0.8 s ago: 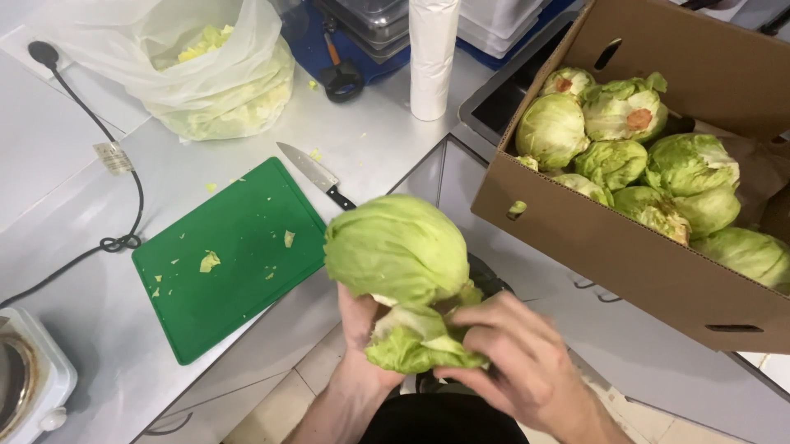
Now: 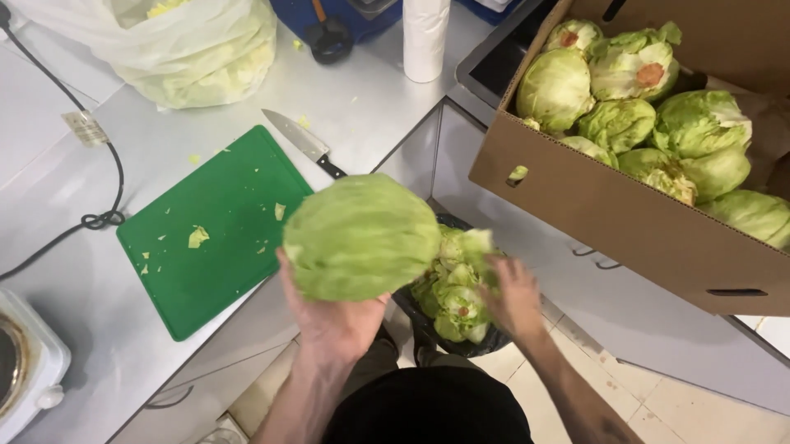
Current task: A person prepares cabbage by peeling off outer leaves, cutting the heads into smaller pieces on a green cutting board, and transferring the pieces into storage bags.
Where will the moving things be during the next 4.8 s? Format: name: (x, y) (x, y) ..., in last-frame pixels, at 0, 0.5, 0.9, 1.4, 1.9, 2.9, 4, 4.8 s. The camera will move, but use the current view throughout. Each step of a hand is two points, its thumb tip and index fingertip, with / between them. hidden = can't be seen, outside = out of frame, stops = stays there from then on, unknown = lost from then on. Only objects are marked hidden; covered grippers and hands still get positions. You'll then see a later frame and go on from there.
cabbage head: (360, 237) (420, 269) (427, 275) (430, 290) (429, 300) (410, 284) (436, 257) (440, 238)
large outer cabbage leaf: hidden hidden hidden (481, 258) (506, 260) (507, 269) (504, 223) (495, 260)
left hand: (289, 242)/(346, 214) (414, 315)/(371, 225) (417, 325)/(394, 236) (415, 334)/(398, 241) (403, 340)/(392, 249) (335, 271)/(389, 253) (351, 225)/(404, 202) (403, 238)/(437, 227)
right hand: (475, 284)/(482, 255) (442, 324)/(452, 220) (449, 329)/(452, 270) (518, 262)/(513, 265) (554, 253)/(531, 246) (534, 241)/(511, 233) (464, 318)/(486, 246) (483, 304)/(511, 286)

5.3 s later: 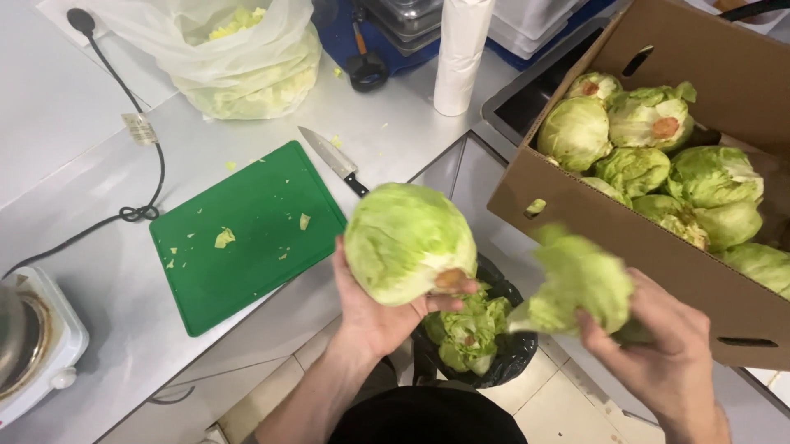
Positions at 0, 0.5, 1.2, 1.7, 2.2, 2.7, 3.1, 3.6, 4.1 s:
cabbage head: (409, 243) (351, 269) (303, 287) (205, 264) (215, 212) (216, 215) (227, 214) (218, 217) (178, 238)
large outer cabbage leaf: (575, 284) (512, 284) (455, 304) (428, 306) stops
black-handled kitchen knife: (343, 169) (343, 169) (343, 169) (339, 163) (257, 201) (238, 215) (242, 221) (262, 249) (307, 171)
left hand: (339, 238)/(440, 225) (288, 273)/(355, 236) (262, 312)/(288, 268) (202, 284)/(188, 241) (227, 236)/(192, 200) (237, 234)/(206, 205) (247, 233)/(220, 205) (242, 237)/(207, 204) (165, 250)/(158, 230)
right hand: (582, 312)/(589, 308) (519, 297)/(525, 295) (451, 278)/(464, 269) (366, 200)/(377, 178) (278, 235)/(290, 244) (262, 252)/(275, 262) (262, 254)/(280, 264) (274, 282)/(296, 289) (328, 202)/(344, 203)

